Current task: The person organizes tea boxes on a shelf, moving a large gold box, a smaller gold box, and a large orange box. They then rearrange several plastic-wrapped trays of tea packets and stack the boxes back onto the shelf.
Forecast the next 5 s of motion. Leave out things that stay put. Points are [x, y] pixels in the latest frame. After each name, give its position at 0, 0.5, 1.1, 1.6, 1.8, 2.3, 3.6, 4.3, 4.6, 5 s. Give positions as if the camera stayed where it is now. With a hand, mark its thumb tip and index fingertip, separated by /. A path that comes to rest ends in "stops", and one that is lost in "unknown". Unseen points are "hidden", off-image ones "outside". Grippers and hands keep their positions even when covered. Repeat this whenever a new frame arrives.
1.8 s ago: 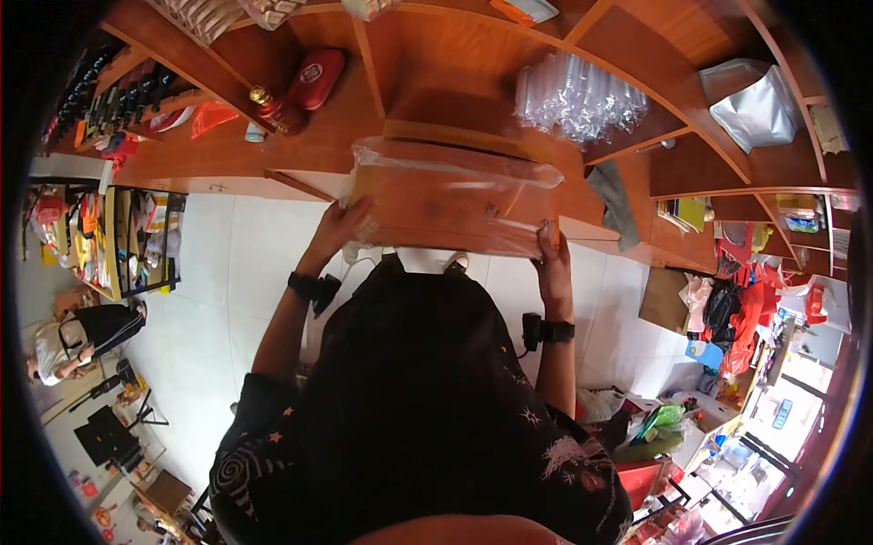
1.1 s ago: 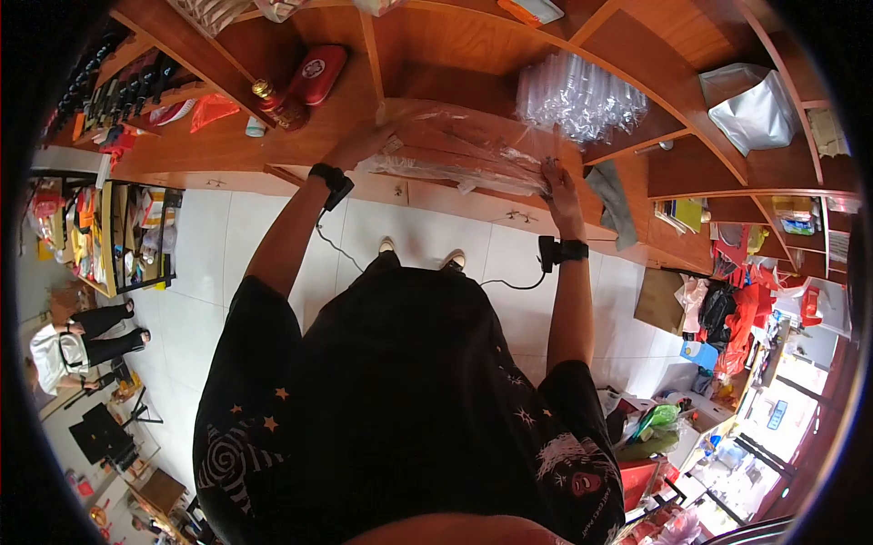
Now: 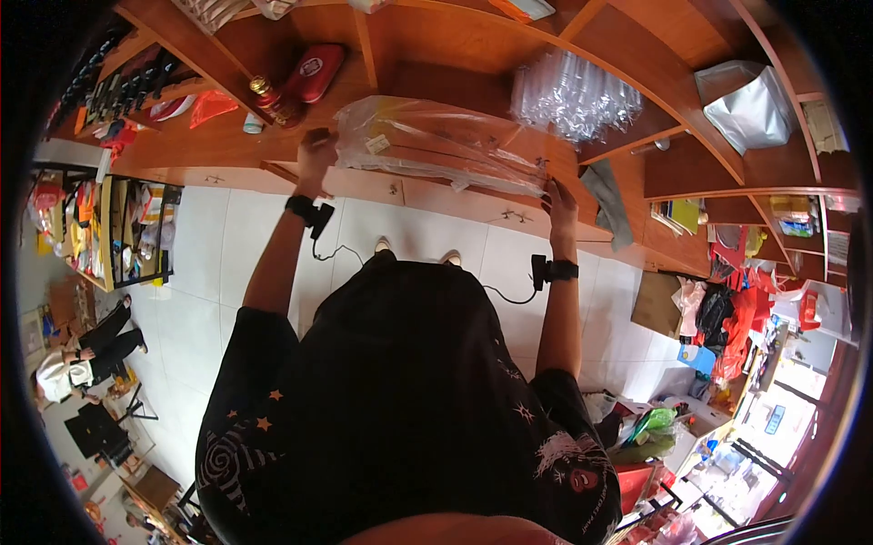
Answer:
plastic-wrapped orange and gold box: [442, 144] [444, 147] [442, 151] [452, 148] [453, 147] [417, 131] [466, 145] [452, 143] [462, 148] [462, 148]
clear tray of small gold tea packets: [371, 4] [371, 4] [371, 4] [371, 4] [371, 4] [371, 4] [371, 4] [371, 4] [371, 4] outside
left hand: [337, 137]/[333, 131] [428, 173]/[433, 142] [364, 138]/[355, 140] [370, 143]/[371, 138] [369, 142]/[369, 138] [389, 174]/[384, 145] [385, 129]/[385, 121] [377, 127]/[359, 122] outside outside
right hand: [551, 182]/[548, 179] [533, 169]/[538, 166] [541, 159]/[534, 154] [550, 166]/[539, 162] [556, 165]/[546, 162] [563, 171]/[541, 155] [564, 158]/[552, 146] [534, 164]/[538, 154] [561, 200]/[569, 200] [565, 241]/[563, 240]

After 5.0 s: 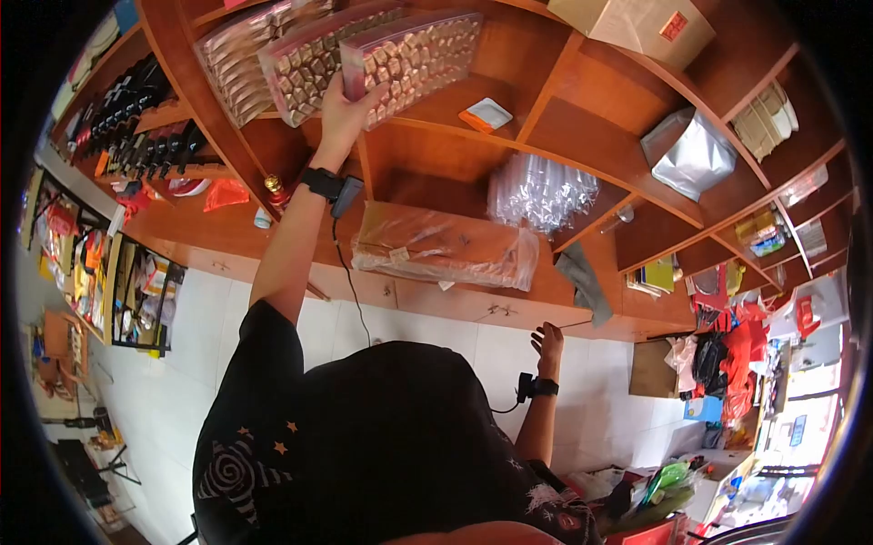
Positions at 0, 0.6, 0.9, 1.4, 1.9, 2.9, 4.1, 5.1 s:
clear tray of small gold tea packets: [413, 64] [397, 72] [376, 130] [424, 265] [436, 231] [429, 252] stops
clear tray of small gold tea packets: [306, 71] [306, 71] [306, 71] [306, 71] [306, 71] [320, 68] [437, 216] [442, 224]
left hand: [387, 87]/[367, 75] [365, 96]/[348, 89] [292, 149]/[295, 141] [363, 252]/[366, 242] [388, 216]/[382, 208] [290, 96]/[275, 95] [389, 199]/[393, 195] [240, 102]/[204, 104]
right hand: [545, 323]/[544, 322] [536, 315]/[530, 313] [533, 297]/[522, 285] [491, 290]/[495, 274] [489, 253]/[493, 238] [519, 294]/[517, 288] [493, 224]/[494, 229] [530, 270]/[525, 258]

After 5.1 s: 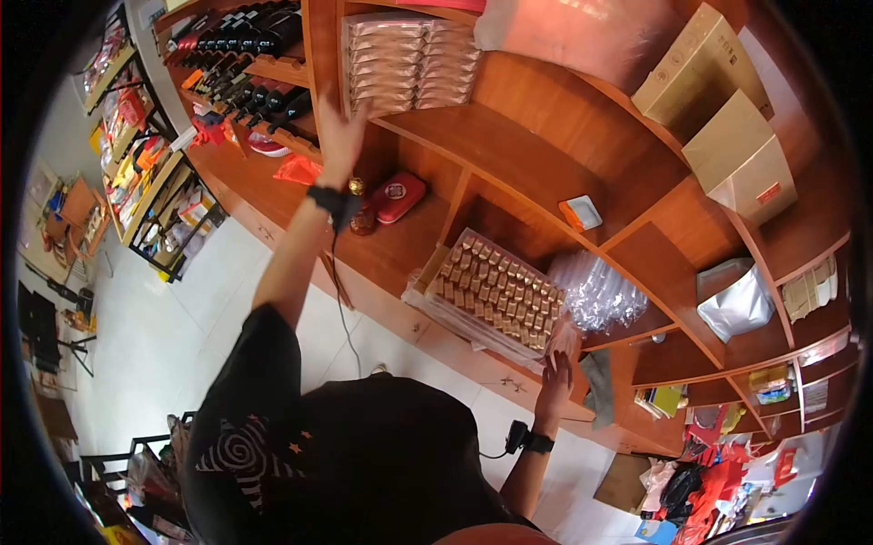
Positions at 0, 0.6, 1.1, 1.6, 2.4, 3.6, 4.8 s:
clear tray of long gold tea packets: [409, 63] [422, 70] [423, 220] [526, 285] [517, 284] [495, 318] [495, 318]
small gold box with red seal: [742, 158] [742, 158] [742, 158] [742, 158] [742, 158] [748, 193] [494, 296]
left hand: [367, 99]/[330, 83] [392, 89]/[372, 76] [330, 226]/[333, 213] [464, 250]/[470, 239] [455, 248]/[467, 256] [471, 240]/[477, 233] [439, 292]/[452, 279]
right hand: [565, 365]/[563, 351] [573, 386]/[571, 376] [542, 375]/[559, 343] [576, 341]/[582, 321] [556, 337]/[567, 317] [761, 250]/[727, 199] [505, 357]/[537, 325]

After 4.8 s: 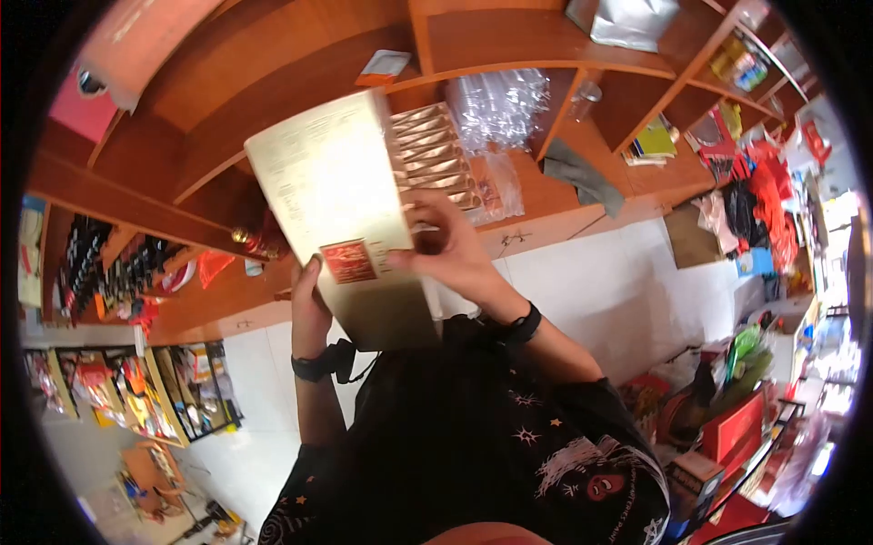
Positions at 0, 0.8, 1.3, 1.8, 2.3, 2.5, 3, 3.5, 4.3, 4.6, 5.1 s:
small gold box with red seal: [341, 218] [420, 188] [365, 166] [376, 162] [376, 163] [377, 164] [396, 162] [396, 162] hidden hidden hidden
large gold box with black calligraphy: hidden hidden hidden hidden hidden hidden outside [388, 197] [366, 154] [379, 194] [379, 194]
left hand: [310, 258]/[320, 235] [330, 245]/[331, 221] [267, 167]/[285, 158] [287, 156]/[302, 156] outside outside [115, 114]/[120, 92] [291, 246]/[292, 229] [259, 194]/[257, 181] [124, 110]/[77, 111] unknown
right hand: [393, 258]/[403, 200] [481, 195]/[464, 170] [487, 133]/[483, 121] [479, 138]/[480, 126] [479, 143]/[477, 132] [479, 143]/[478, 134] [518, 147]/[535, 119] [516, 190]/[514, 167] [515, 137]/[510, 123] [552, 153]/[538, 146] [552, 178]/[537, 172]

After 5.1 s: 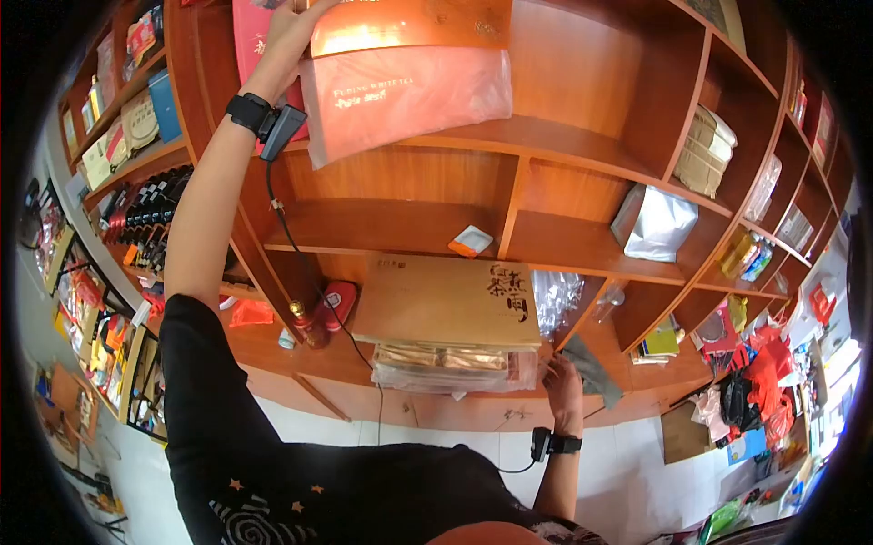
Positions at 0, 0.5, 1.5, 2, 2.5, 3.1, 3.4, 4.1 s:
large glossy orange box: [412, 23] [330, 83] [444, 279] [445, 276] [442, 279] [446, 279] [444, 279] [461, 290]
plastic-wrapped salmon Fuding white tea box: [406, 98] [406, 98] [406, 98] [406, 98] [406, 98] [410, 115] [410, 117] [415, 91]
left hand: outside [280, 29]/[261, 10] [349, 258]/[349, 237] [352, 272]/[353, 246] [303, 136]/[285, 119] [338, 96]/[318, 84] [338, 102]/[315, 89] [342, 109]/[326, 96]
right hand: [564, 359]/[554, 354] [573, 336]/[563, 329] [550, 302]/[557, 285] [545, 305]/[556, 290] [551, 304]/[558, 288] [548, 306]/[553, 293] stops

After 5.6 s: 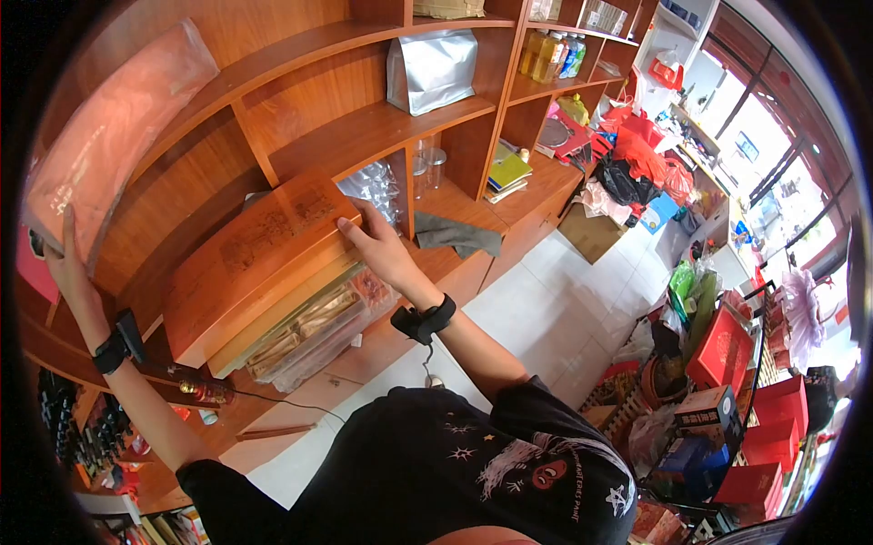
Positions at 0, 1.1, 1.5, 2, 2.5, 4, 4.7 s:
plastic-wrapped salmon Fuding white tea box: [112, 136] [141, 133] [141, 133] [141, 133] [94, 196] [203, 276] [216, 264]
left hand: [69, 208]/[54, 207] [62, 274]/[47, 259] [301, 380]/[299, 352] [252, 346]/[255, 332] [54, 240]/[48, 226] [122, 332]/[147, 317] [146, 290]/[150, 292]
right hand: [343, 222]/[348, 201] [346, 220]/[355, 200] [430, 245]/[438, 226] [419, 250]/[415, 223] [406, 237]/[399, 222] [363, 165]/[346, 163] [339, 186]/[337, 191]

